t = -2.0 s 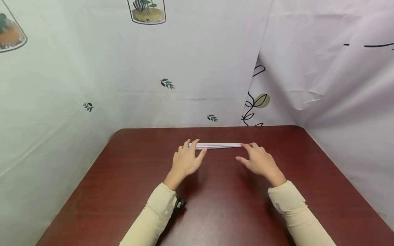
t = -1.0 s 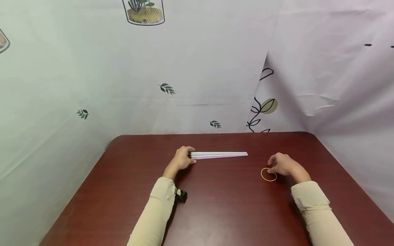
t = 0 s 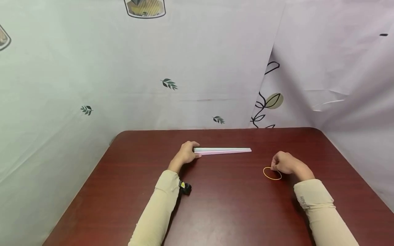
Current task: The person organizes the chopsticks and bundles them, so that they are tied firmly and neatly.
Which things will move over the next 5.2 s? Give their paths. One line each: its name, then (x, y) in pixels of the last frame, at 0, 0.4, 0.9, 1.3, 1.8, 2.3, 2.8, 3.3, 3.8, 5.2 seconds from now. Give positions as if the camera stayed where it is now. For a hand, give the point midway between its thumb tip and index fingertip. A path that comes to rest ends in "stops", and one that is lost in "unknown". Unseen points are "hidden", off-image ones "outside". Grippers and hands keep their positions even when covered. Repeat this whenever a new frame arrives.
yellow rubber band: (272, 174) (272, 174) (268, 169) (267, 168) stops
right hand: (272, 171) (273, 170) (267, 163) (265, 161) (262, 158) (250, 152) (243, 153) stops

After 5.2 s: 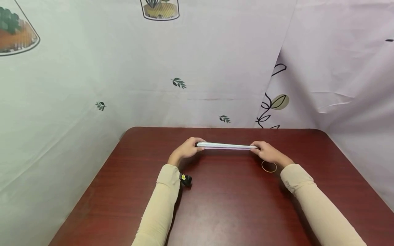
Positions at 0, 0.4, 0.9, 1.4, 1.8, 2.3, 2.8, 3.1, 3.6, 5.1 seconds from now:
bundle of pastel chopsticks: (227, 146) (229, 144) (233, 137) (236, 133) (237, 132) (239, 133) (242, 131) (244, 129) (246, 130) (247, 137)
left hand: (203, 147) (206, 143) (207, 133) (212, 133) (210, 131) (211, 130) (212, 129) (210, 126) (211, 128) (213, 135)
right hand: (249, 151) (251, 147) (254, 139) (260, 132) (261, 132) (263, 134) (269, 133) (273, 131) (276, 130) (273, 140)

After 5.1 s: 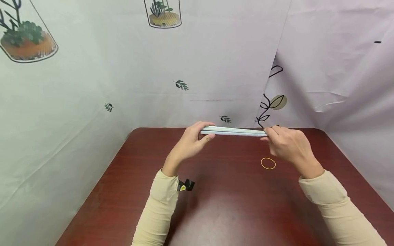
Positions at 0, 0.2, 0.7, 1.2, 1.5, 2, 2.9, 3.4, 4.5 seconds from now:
bundle of pastel chopsticks: (244, 133) (243, 132) (243, 133) (243, 136) (243, 137) (242, 140) (242, 139) (242, 140) (244, 143)
left hand: (213, 131) (212, 130) (220, 131) (223, 135) (219, 135) (219, 142) (219, 141) (219, 141) (225, 145)
right hand: (267, 135) (268, 136) (266, 137) (264, 140) (262, 140) (261, 141) (258, 136) (257, 138) (258, 141)

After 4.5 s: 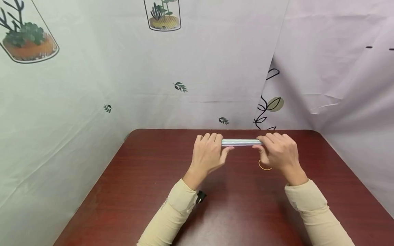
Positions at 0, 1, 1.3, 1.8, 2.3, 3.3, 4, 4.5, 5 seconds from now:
bundle of pastel chopsticks: (243, 143) (238, 139) (235, 139) (232, 137) (227, 136) (226, 135) (226, 137) (227, 138) (226, 135)
yellow rubber band: (265, 165) (265, 165) (265, 165) (265, 165) (265, 165) (272, 146) (261, 134) (256, 133) (253, 136)
left hand: (223, 146) (219, 142) (217, 141) (213, 140) (209, 139) stops
right hand: (256, 141) (252, 137) (259, 138) (283, 132) (272, 165) (272, 141) (255, 130) (249, 132) (248, 139)

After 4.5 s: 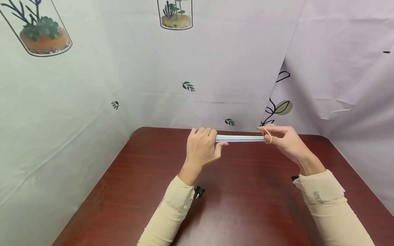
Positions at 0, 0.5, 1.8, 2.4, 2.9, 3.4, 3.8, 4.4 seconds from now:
yellow rubber band: (267, 135) (264, 138) (269, 135) (269, 138) (266, 143) (264, 145) stops
right hand: (259, 134) (258, 141) (268, 129) (259, 139) (257, 146) (256, 150) (255, 145) (255, 151)

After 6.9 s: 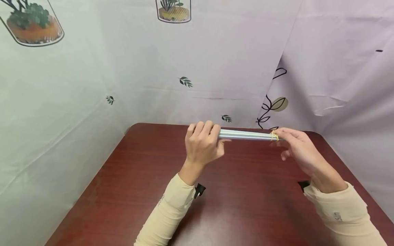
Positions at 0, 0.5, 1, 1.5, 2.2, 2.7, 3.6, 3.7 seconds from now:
bundle of pastel chopsticks: (240, 135) (242, 136) (244, 136) (246, 137) (249, 140) stops
yellow rubber band: (274, 137) (275, 138) (271, 138) (270, 138) (266, 142) (265, 140) (260, 140) (260, 141)
left hand: (219, 133) (219, 133) (221, 134) (223, 136) (226, 138) (226, 138) (229, 138) (230, 138)
right hand: (272, 134) (278, 142) (277, 139) (269, 140) (259, 145) (263, 143) (268, 145) (269, 146)

